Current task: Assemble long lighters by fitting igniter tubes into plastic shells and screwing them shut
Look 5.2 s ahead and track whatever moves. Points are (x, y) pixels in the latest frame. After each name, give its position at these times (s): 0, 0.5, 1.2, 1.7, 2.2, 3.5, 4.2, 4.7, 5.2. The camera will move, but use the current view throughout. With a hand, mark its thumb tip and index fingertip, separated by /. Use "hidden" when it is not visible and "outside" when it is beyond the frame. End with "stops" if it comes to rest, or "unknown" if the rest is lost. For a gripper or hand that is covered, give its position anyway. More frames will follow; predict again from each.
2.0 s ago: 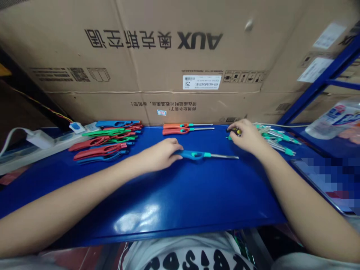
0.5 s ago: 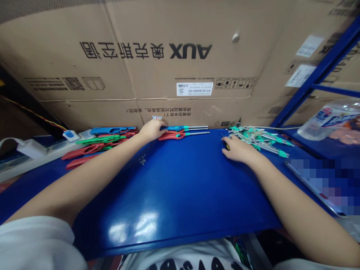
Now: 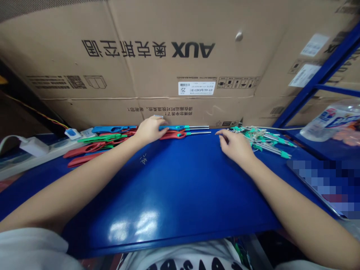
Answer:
blue plastic shell half: (112, 128) (120, 128) (127, 127) (129, 121) (190, 181) (178, 168) (177, 166) (179, 164) (174, 163)
blue plastic shell half: (112, 130) (120, 129) (127, 128) (129, 122) (191, 183) (187, 188) (184, 177) (186, 175) (183, 174)
left hand: (167, 128)/(166, 126) (132, 130)/(118, 130) (132, 131)/(124, 130) (133, 126)/(131, 122) (182, 184)/(188, 184) (174, 175)/(178, 161) (177, 184)/(179, 171) (176, 182)/(178, 175) (173, 180)/(175, 174)
right hand: (221, 137)/(216, 135) (212, 143)/(207, 137) (208, 147)/(203, 142) (207, 148)/(203, 143) (194, 187)/(189, 177) (200, 179)/(211, 178) (195, 172)/(193, 171) (196, 160)/(195, 161) (264, 145)/(260, 143)

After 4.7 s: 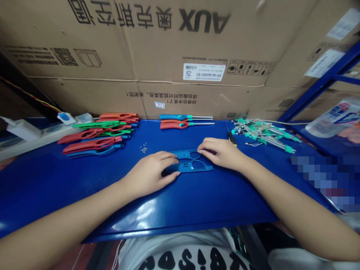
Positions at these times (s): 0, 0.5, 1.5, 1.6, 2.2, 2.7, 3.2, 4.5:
blue plastic shell half: (189, 167) (187, 165) (180, 165) stops
metal igniter tube with green tip and wires: hidden hidden (254, 120) (253, 122) (262, 117) (245, 129) (242, 121) (190, 165)
left hand: (179, 173)/(181, 166) (176, 171)/(177, 165) (166, 170)/(168, 165) (166, 170)/(168, 164) (167, 170)/(169, 164) (167, 170)/(169, 164) (167, 171)/(169, 165) (180, 167)/(184, 163)
right hand: (200, 151)/(197, 152) (270, 138)/(265, 136) (250, 119)/(249, 119) (248, 124)/(249, 124) (260, 119)/(257, 112) (241, 129)/(239, 129) (239, 122)/(237, 123) (192, 170)/(189, 167)

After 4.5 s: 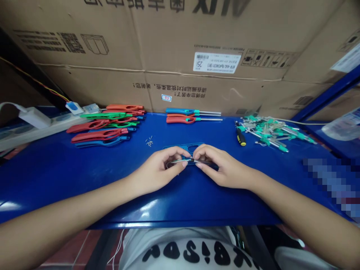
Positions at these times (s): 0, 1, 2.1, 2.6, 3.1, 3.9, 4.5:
metal igniter tube with green tip and wires: (197, 161) (193, 167) (209, 157) (211, 155) (207, 158) (205, 160) (206, 161)
left hand: (187, 163)/(191, 159) (188, 172)/(193, 167) (186, 153)/(190, 161) (185, 159)/(189, 155) (179, 158)/(184, 157) stops
right hand: (199, 166)/(196, 163) (196, 171)/(193, 170) (205, 161)/(217, 164) (207, 158)/(219, 161) (208, 157)/(207, 160) (207, 160)/(210, 164) (207, 160)/(208, 164)

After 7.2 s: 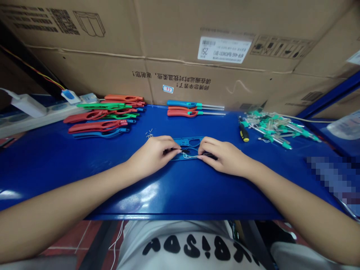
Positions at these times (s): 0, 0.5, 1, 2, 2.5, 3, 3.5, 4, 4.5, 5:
blue plastic shell half: (186, 154) (185, 155) (185, 155) (188, 160) (189, 161) stops
metal igniter tube with green tip and wires: (205, 156) (204, 156) (206, 158) (207, 157) (206, 160) (208, 159) (208, 161) (208, 161) (210, 161) (222, 156)
left hand: (180, 151)/(183, 152) (180, 151)/(182, 153) (178, 153)/(180, 156) (183, 165)/(190, 152) (186, 166)/(192, 156) (186, 166)/(191, 160) (182, 165)/(195, 164) (181, 169)/(192, 164) (182, 171)/(191, 164) (179, 169)/(190, 162)
right hand: (200, 156)/(201, 157) (203, 158)/(201, 159) (207, 165)/(201, 164) (199, 156)/(199, 156) (198, 157)/(199, 160) (200, 164)/(200, 161) (202, 165)/(205, 167) (203, 166)/(201, 163) (206, 166)/(203, 166) (218, 139)/(213, 139)

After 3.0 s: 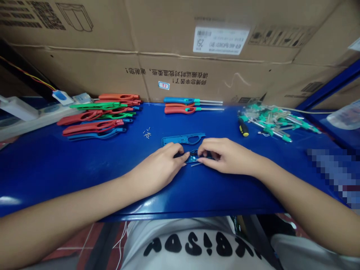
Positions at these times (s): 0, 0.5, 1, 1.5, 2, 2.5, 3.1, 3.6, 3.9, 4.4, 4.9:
metal igniter tube with green tip and wires: (208, 156) (208, 157) (208, 157) (210, 157) (222, 152) stops
small green plastic trigger: hidden hidden hidden hidden hidden (246, 118) (222, 136) (217, 135) (201, 149) (193, 153) (191, 153)
left hand: (186, 164)/(190, 158) (181, 163)/(195, 162) (180, 168)/(192, 162) (182, 169)/(190, 162) (178, 167)/(190, 160) (180, 164)/(193, 160) (181, 162)/(192, 160) (182, 161)/(192, 159) stops
right hand: (200, 161)/(199, 159) (202, 163)/(205, 164) (203, 163)/(201, 160) (206, 163)/(202, 163) (217, 135)/(213, 135) (246, 120)/(247, 118) (221, 132)/(215, 134) (221, 139)/(223, 140) (207, 150)/(205, 152) (199, 154)/(197, 156) (200, 156)/(197, 158)

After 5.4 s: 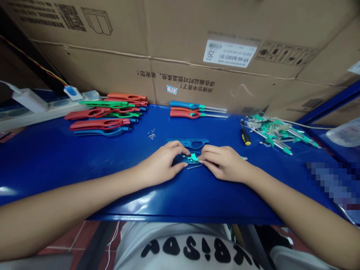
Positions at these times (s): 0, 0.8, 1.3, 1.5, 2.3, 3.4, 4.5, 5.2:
blue plastic shell half: (186, 160) (190, 161) (190, 162) (189, 162) (192, 161) (191, 162) (195, 158) (195, 158)
small silver metal part: hidden hidden hidden hidden hidden (231, 120) (191, 162) (189, 165)
left hand: (187, 163)/(190, 157) (184, 165)/(198, 159) (185, 165)/(199, 157) (186, 165)/(198, 154) (186, 167)/(191, 158) (190, 163)/(196, 139) (193, 158)/(190, 169) (197, 168)/(189, 173)
right hand: (203, 160)/(199, 162) (205, 165)/(200, 164) (202, 162)/(203, 165) (203, 161)/(203, 165) (208, 151)/(202, 149) (231, 121)/(230, 122) (199, 165)/(196, 164) (286, 159)/(297, 161)

